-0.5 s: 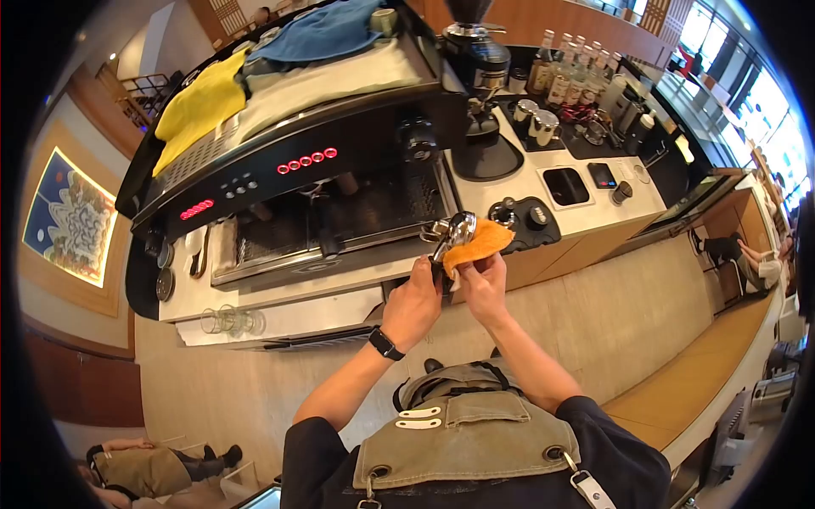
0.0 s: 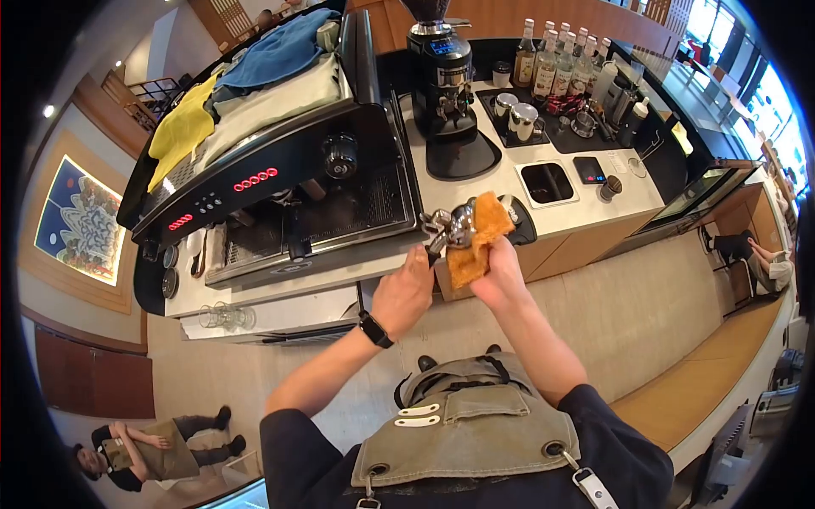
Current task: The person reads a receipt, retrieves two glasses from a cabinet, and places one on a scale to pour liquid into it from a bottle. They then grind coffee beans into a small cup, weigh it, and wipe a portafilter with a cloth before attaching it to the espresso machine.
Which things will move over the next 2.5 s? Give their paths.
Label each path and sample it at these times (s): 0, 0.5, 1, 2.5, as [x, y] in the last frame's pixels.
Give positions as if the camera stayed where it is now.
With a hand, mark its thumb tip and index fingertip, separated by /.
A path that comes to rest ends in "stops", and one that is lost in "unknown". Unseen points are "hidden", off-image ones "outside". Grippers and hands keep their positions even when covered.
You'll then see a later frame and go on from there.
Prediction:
metal portafilter with black handle: [448, 233] [455, 250] [382, 291] [271, 224]
orange cloth: [479, 238] [485, 249] [423, 291] [371, 272]
left hand: [431, 272]/[419, 248] [448, 286]/[434, 273] [385, 315]/[365, 310] [333, 260]/[336, 243]
right hand: [473, 227]/[466, 217] [489, 265]/[477, 253] [432, 282]/[417, 275] [368, 263]/[371, 241]

